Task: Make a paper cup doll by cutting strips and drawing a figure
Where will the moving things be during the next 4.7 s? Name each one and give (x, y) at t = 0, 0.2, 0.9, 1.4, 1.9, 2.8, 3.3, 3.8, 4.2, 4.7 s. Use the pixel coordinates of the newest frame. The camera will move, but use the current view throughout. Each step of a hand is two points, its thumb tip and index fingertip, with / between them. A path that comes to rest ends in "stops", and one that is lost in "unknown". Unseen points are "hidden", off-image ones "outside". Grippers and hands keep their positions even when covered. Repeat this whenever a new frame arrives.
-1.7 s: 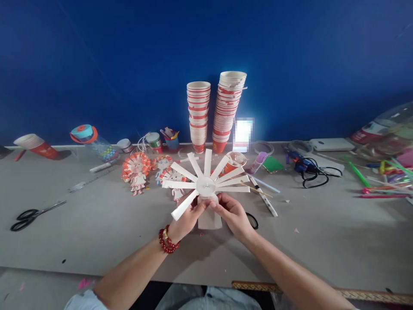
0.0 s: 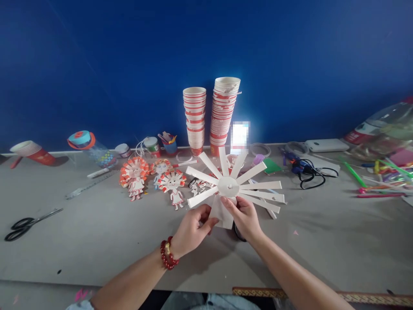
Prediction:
white paper cup cut into radial strips: (228, 187) (228, 187) (212, 196) (208, 196) (209, 194) (218, 185) (220, 186) (220, 184) (210, 197) (204, 222)
left hand: (220, 220)/(213, 224) (219, 218)/(213, 223) (208, 209)/(214, 205) (203, 208)/(208, 199) (207, 208)/(210, 200) (221, 219)/(217, 224) (222, 219)/(217, 224) (222, 227)/(217, 245) (182, 223)/(185, 229) (163, 180)/(158, 175)
right hand: (223, 196)/(224, 205) (223, 197)/(221, 203) (214, 205)/(210, 216) (214, 208)/(210, 215) (215, 206)/(210, 212) (220, 203)/(220, 208) (221, 202)/(223, 209) (223, 203)/(223, 208) (219, 214)/(222, 221) (213, 232)/(222, 241)

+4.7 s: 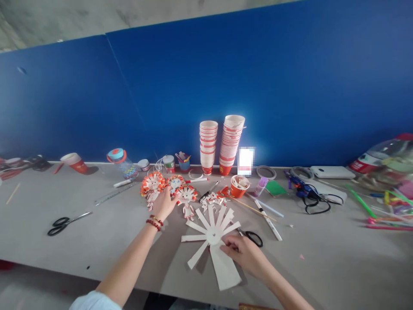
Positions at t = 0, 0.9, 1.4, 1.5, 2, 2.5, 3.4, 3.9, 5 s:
paper doll with red and white curled hair: (186, 200) (204, 224) (214, 236) (214, 236) (215, 239) (216, 239) (216, 241) (216, 244) (217, 246)
left hand: (177, 194)/(173, 189) (192, 202)/(189, 203) (202, 223)/(201, 222) (202, 224)/(201, 222) (203, 227)/(201, 224) (204, 230)/(202, 226) (204, 233)/(203, 230) (204, 240)/(206, 226) (220, 275)/(223, 255)
right hand: (222, 246)/(230, 256) (226, 248)/(224, 246) (227, 271)/(220, 263) (226, 273)/(220, 263) (227, 272)/(219, 261) (230, 270)/(217, 258) (226, 271)/(216, 263) (226, 273)/(216, 262) (233, 254)/(231, 241)

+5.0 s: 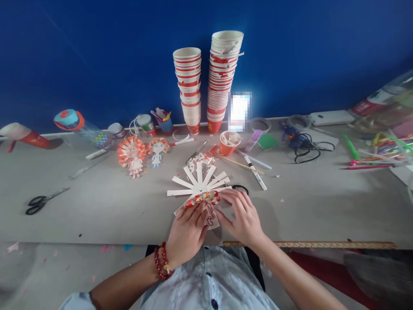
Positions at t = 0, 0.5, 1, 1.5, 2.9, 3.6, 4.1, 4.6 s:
left hand: (207, 226)/(210, 210) (208, 226)/(212, 211) (209, 227)/(211, 214) (210, 231)/(212, 217) (204, 227)/(212, 215) (211, 234)/(212, 215) (216, 240)/(213, 216) (218, 244)/(210, 216)
right hand: (219, 209)/(217, 200) (212, 196)/(207, 191) (211, 197)/(205, 193) (211, 197)/(205, 194) (210, 196)/(204, 191) (231, 197)/(225, 189) (251, 182)/(246, 183) (189, 156)/(187, 149)

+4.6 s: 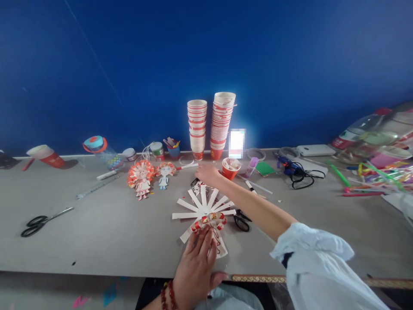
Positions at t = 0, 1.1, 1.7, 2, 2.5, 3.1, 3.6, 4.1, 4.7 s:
black and clear pen: (201, 178) (261, 219) (262, 212) (264, 210) (264, 211) (253, 218) (232, 259) (233, 257) (232, 255)
black pen cap: (194, 183) (246, 211) (248, 205) (250, 202) (250, 201) (239, 214) (232, 236) (223, 261) (220, 257)
left hand: (226, 277)/(216, 241) (221, 271)/(217, 240) (226, 273)/(218, 240) (226, 274)/(218, 239) (226, 273)/(218, 241) (228, 275)/(217, 239) (224, 264)/(219, 244) (221, 262)/(217, 246) (216, 255)/(214, 252)
right hand: (194, 178)/(193, 172) (254, 214)/(255, 222) (253, 208)/(251, 209) (254, 207)/(254, 209) (254, 205)/(252, 207) (244, 219)/(249, 228) (224, 264)/(226, 270) (230, 267)/(233, 273) (235, 260)/(231, 259)

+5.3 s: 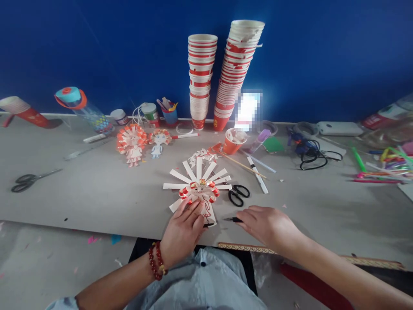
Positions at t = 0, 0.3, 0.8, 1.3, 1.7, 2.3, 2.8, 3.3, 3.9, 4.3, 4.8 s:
black and clear pen: (244, 221) (223, 227) (269, 187) (244, 236) (228, 217) (224, 214) (224, 215) (226, 215) (230, 215) (230, 221) (229, 228)
black pen cap: (208, 225) (207, 223) (255, 171) (247, 180) stops
left hand: (204, 224)/(205, 218) (207, 226)/(208, 217) (212, 234)/(208, 213) stops
right hand: (240, 221)/(239, 223) (210, 227)/(211, 229) (261, 184)/(257, 175) (227, 225)/(225, 218) (214, 208)/(211, 207) (213, 206)/(210, 206) (213, 208)/(209, 206) (214, 208)/(211, 207) (217, 207)/(214, 208) (219, 212)/(215, 214) (219, 217)/(215, 219)

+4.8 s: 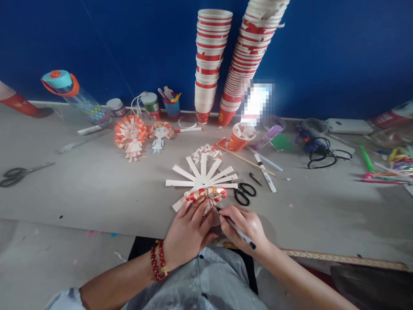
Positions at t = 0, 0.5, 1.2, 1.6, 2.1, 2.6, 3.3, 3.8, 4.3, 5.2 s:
black and clear pen: (236, 229) (237, 232) (238, 219) (238, 219) (239, 219) (240, 219) (238, 219) (241, 221) (242, 221) (237, 218)
right hand: (225, 217)/(221, 219) (226, 220)/(223, 223) (223, 211)/(222, 212) (222, 211)/(220, 211) (223, 212)/(221, 212) (223, 211)/(221, 213) (223, 211)/(221, 214) (225, 213)/(223, 216) (226, 214)/(224, 217) (223, 211)/(221, 212)

